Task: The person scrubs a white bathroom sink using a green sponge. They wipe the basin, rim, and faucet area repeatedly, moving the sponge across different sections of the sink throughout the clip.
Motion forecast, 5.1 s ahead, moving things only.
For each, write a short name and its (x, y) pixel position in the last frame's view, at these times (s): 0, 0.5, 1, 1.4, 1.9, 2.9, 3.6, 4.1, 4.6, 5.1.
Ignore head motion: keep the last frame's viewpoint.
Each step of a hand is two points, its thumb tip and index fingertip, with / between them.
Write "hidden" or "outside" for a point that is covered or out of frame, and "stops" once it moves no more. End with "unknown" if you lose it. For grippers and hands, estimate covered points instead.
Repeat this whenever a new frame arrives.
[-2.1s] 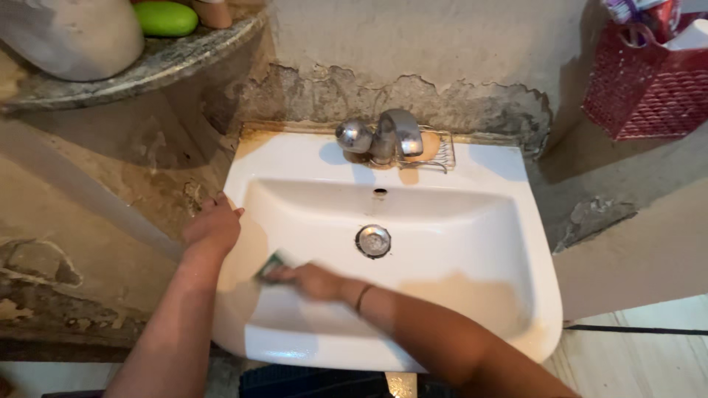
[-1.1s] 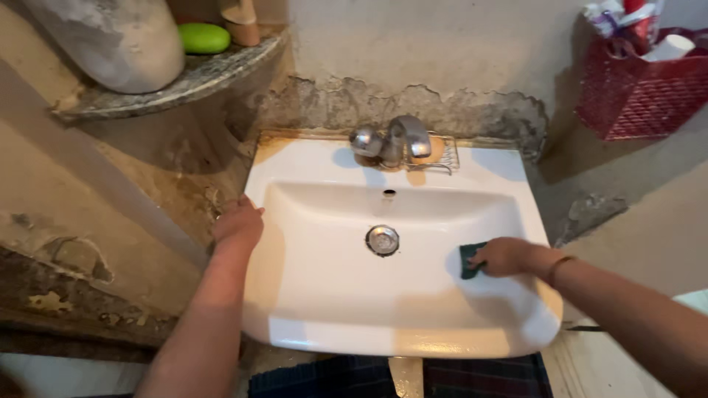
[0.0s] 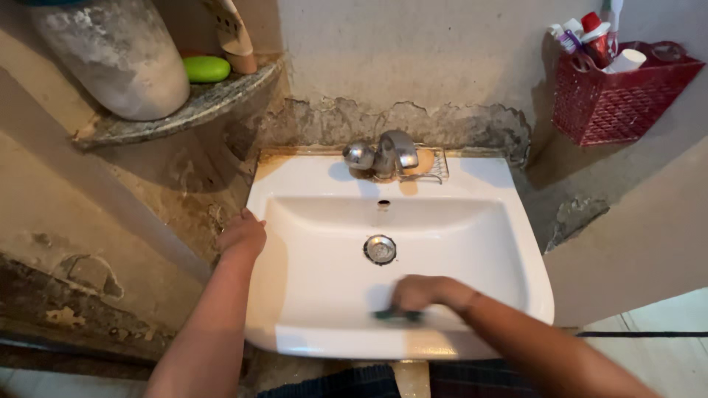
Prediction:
green scrub sponge: (396, 315) (420, 299) (307, 320) (453, 280) (333, 314) (406, 243) (314, 235) (463, 256) (305, 220) (415, 216)
right hand: (393, 314)/(400, 314) (423, 305)/(420, 298) (320, 327)/(306, 320) (465, 289)/(448, 289) (346, 316)/(330, 315) (399, 248)/(394, 247) (328, 244)/(319, 233) (466, 270)/(473, 271) (319, 242)/(308, 230) (436, 230)/(420, 216)

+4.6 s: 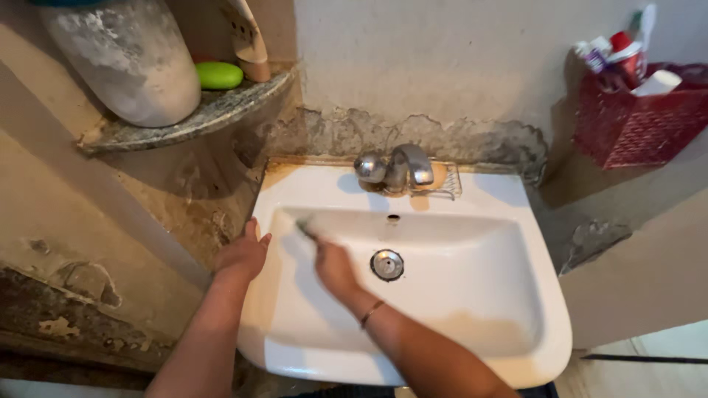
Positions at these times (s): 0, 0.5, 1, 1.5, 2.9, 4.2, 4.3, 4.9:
green scrub sponge: (306, 229) (419, 228) (289, 207) (451, 236) (509, 225) (368, 249) (398, 248) (299, 239)
right hand: (319, 253)/(309, 239) (441, 243)/(425, 228) (312, 232)/(298, 214) (467, 253)/(459, 240) (529, 242)/(507, 220) (371, 262)/(370, 265) (397, 264)/(398, 267) (304, 250)/(294, 239)

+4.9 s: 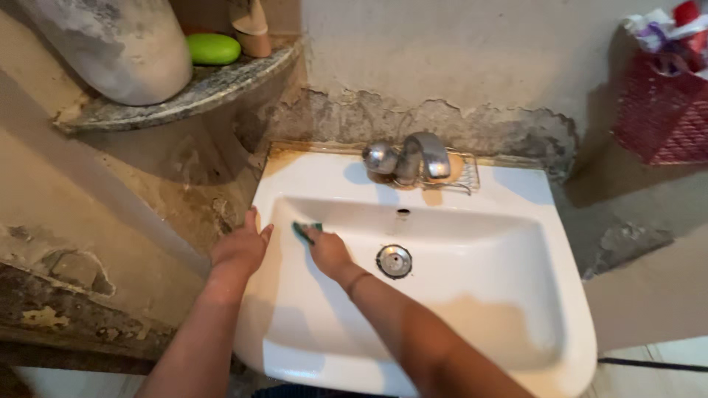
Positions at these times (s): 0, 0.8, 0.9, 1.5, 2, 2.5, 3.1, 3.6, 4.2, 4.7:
green scrub sponge: (306, 231) (285, 213) (285, 216) (480, 319) (366, 322) (412, 328) (359, 290) (359, 290) (318, 285) (329, 303)
right hand: (311, 243)/(301, 230) (292, 225)/(282, 208) (292, 231)/(280, 214) (478, 331)/(472, 331) (385, 330)/(369, 324) (430, 326)/(408, 321) (382, 290)/(368, 289) (385, 289)/(380, 289) (337, 287)/(332, 285) (337, 300)/(321, 304)

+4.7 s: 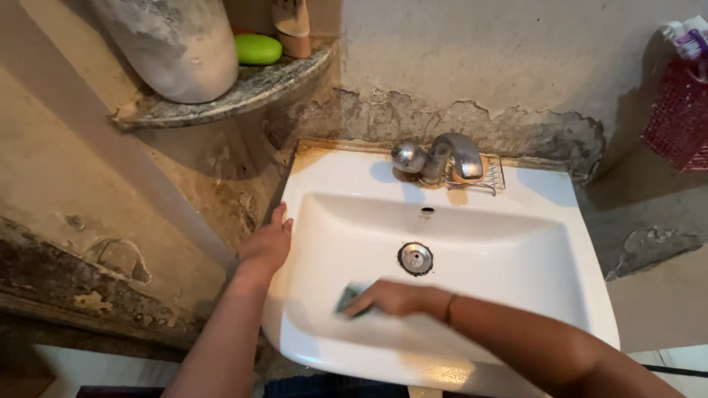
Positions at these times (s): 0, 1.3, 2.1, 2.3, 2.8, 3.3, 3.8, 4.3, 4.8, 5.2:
green scrub sponge: (353, 300) (420, 364) (415, 364) (484, 372) (322, 352) (454, 372) (345, 357) (485, 375) (337, 354) (485, 373)
left hand: (289, 221)/(281, 205) (299, 229)/(290, 201) (414, 380)/(416, 339) (475, 388)/(475, 341) (327, 372)/(331, 323) (447, 386)/(444, 338) (347, 370)/(349, 325) (482, 392)/(479, 343) (339, 373)/(338, 327) (486, 391)/(480, 338)
right hand: (361, 297)/(345, 301) outside/(398, 386) (419, 379)/(417, 347) (476, 392)/(474, 353) (328, 367)/(334, 328) (452, 388)/(456, 346) (357, 368)/(357, 330) (489, 392)/(492, 352) (349, 369)/(348, 329) (487, 385)/(487, 345)

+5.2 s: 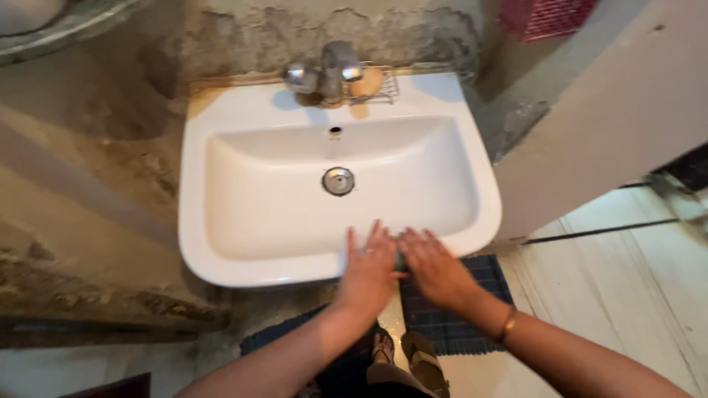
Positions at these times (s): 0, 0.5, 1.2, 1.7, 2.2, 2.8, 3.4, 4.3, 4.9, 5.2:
green scrub sponge: (399, 260) (315, 271) (428, 252) (381, 252) (426, 235) (391, 242) (351, 246) (455, 230) (376, 247) (296, 262)
left hand: (402, 274)/(392, 234) (315, 283)/(314, 242) (428, 270)/(419, 223) (341, 257)/(323, 224) (327, 253)/(315, 258) (330, 252)/(317, 257) (326, 252)/(315, 259) (323, 254)/(313, 261) (232, 225)/(242, 222) (226, 228)/(234, 226)
right hand: (402, 270)/(397, 237) (320, 278)/(305, 255) (435, 265)/(432, 228) (368, 268)/(378, 242) (418, 247)/(419, 236) (395, 252)/(394, 240) (366, 256)/(367, 244) (447, 241)/(444, 232) (374, 269)/(371, 245) (301, 285)/(295, 261)

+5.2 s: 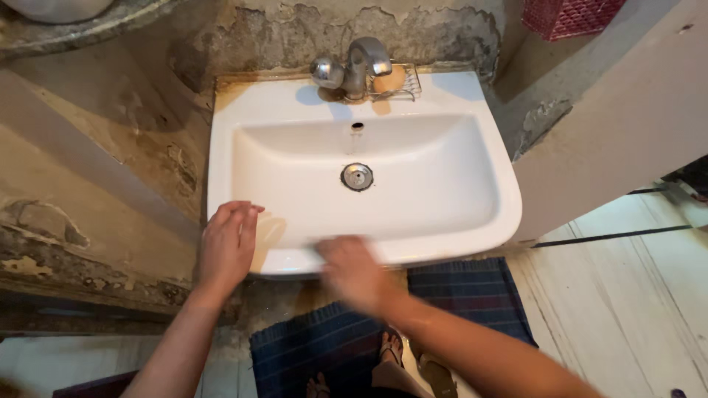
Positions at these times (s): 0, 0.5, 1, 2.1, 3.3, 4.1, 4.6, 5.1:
green scrub sponge: (320, 248) (470, 228) (498, 193) (481, 151) (476, 153) (481, 161) (480, 169) (463, 106)
left hand: (254, 211)/(260, 211) (314, 222)/(309, 221) (274, 196)/(261, 179) (235, 190)/(204, 167) (231, 153)/(211, 131) (229, 148)/(208, 126) (224, 150)/(203, 129) (222, 152)/(200, 131)
right hand: (324, 270)/(318, 248) (470, 236)/(460, 221) (491, 205)/(502, 180) (477, 170)/(487, 140) (478, 168)/(480, 137) (477, 173)/(488, 144) (478, 177)/(487, 149) (460, 118)/(468, 97)

